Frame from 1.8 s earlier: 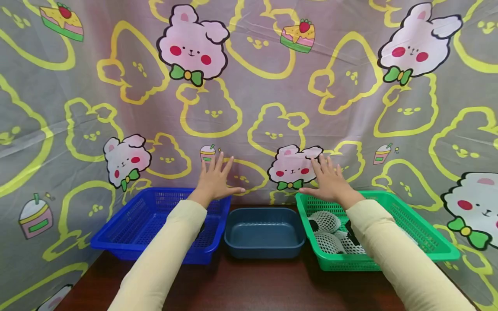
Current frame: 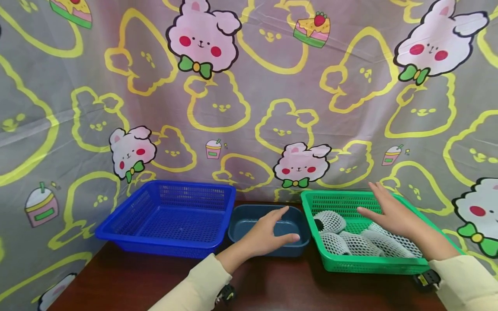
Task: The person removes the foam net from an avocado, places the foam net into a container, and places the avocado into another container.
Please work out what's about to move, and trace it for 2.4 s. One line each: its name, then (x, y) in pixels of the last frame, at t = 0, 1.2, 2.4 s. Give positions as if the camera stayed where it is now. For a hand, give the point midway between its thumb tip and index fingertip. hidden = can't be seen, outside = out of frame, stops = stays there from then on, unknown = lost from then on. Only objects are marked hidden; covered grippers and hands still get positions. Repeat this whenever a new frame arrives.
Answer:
left hand: (293, 221) (321, 249) (322, 249)
right hand: (365, 196) (397, 225) unknown

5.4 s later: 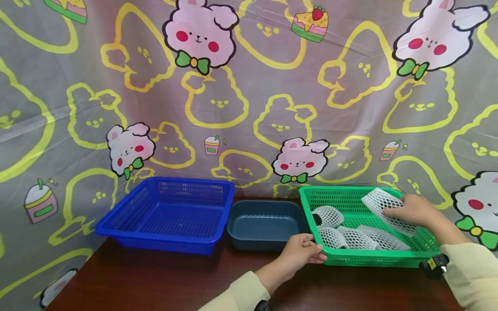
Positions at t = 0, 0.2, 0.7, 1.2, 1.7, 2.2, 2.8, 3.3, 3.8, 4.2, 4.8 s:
dark green avocado: hidden (383, 205) (361, 205) (339, 217) (317, 230) (293, 245) (274, 263) (267, 268) stops
white foam net: hidden (380, 206) (357, 205) (334, 216) (311, 229) (287, 246) (269, 263) (263, 268) (260, 269) (261, 269) (265, 269)
left hand: (321, 243) (321, 243) (321, 244) (310, 247) (287, 250) (261, 255) (246, 266) (247, 269) (247, 265) (248, 261) (255, 270)

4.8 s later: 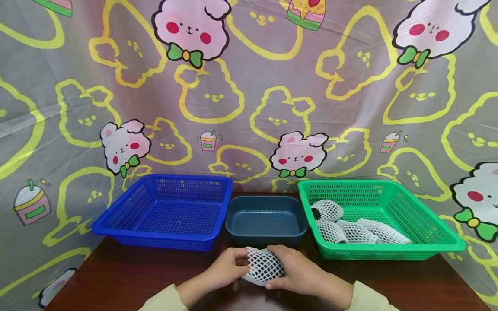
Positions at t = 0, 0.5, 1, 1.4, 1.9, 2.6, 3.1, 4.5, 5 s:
dark green avocado: (265, 266) (266, 267) (268, 267) (268, 267) (267, 267) (263, 266) (254, 264) (242, 264) (239, 265)
white foam net: (263, 266) (266, 267) (269, 267) (270, 267) (270, 267) (271, 267) (273, 267) (290, 261) (282, 234)
left hand: (253, 267) (252, 269) (257, 267) (260, 269) (255, 271) (253, 272) (253, 267) (238, 264) (236, 265)
right hand: (265, 266) (270, 269) (272, 271) (272, 272) (272, 272) (276, 273) (279, 272) (302, 265) (293, 238)

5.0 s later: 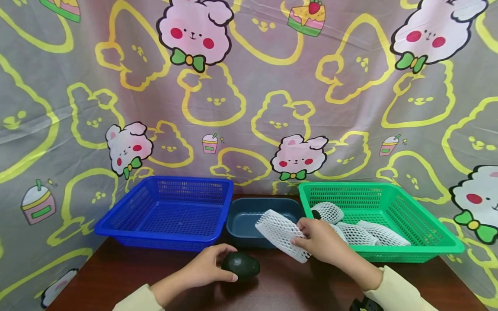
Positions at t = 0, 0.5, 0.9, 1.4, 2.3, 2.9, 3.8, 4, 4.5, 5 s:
dark green avocado: (240, 265) (240, 266) (240, 266) (240, 266) (240, 265) (239, 265) (241, 263) (241, 262) (230, 245) (211, 217)
white foam net: (282, 235) (266, 215) (259, 207) (251, 212) (246, 218) (248, 218) (252, 218) stops
left hand: (237, 266) (236, 266) (237, 266) (237, 266) (236, 265) (236, 265) (236, 264) (236, 262) (226, 246) (205, 218)
right hand: (294, 239) (274, 221) (261, 213) (252, 218) (251, 225) (253, 223) (257, 220) (257, 219) (247, 217) (226, 230)

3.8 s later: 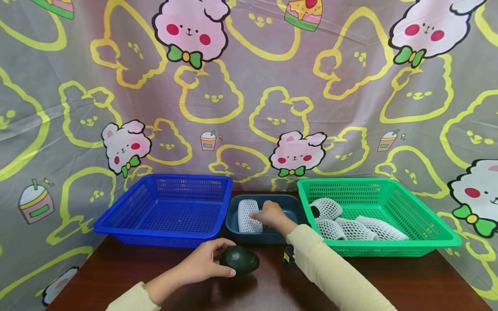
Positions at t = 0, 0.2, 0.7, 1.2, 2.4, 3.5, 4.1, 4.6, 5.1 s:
dark green avocado: (240, 260) (240, 258) (229, 242) (210, 214) (161, 201) (143, 219) stops
left hand: (235, 260) (235, 259) (225, 243) (204, 216) (156, 203) (137, 220) unknown
right hand: (256, 217) (255, 216) (246, 214) (225, 228) (213, 231) stops

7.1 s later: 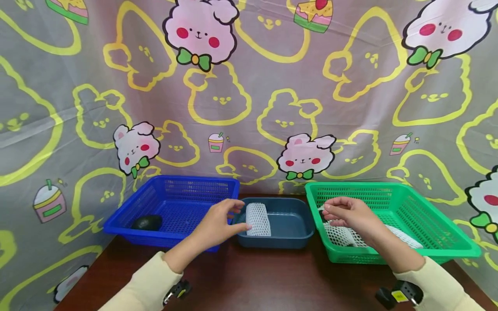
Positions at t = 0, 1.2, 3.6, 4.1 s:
avocado in white foam net: (398, 237) (398, 237) (389, 214) (374, 203)
left hand: (248, 216) (320, 241) (327, 239) (326, 239)
right hand: (323, 206) (394, 215) (391, 213) (375, 205)

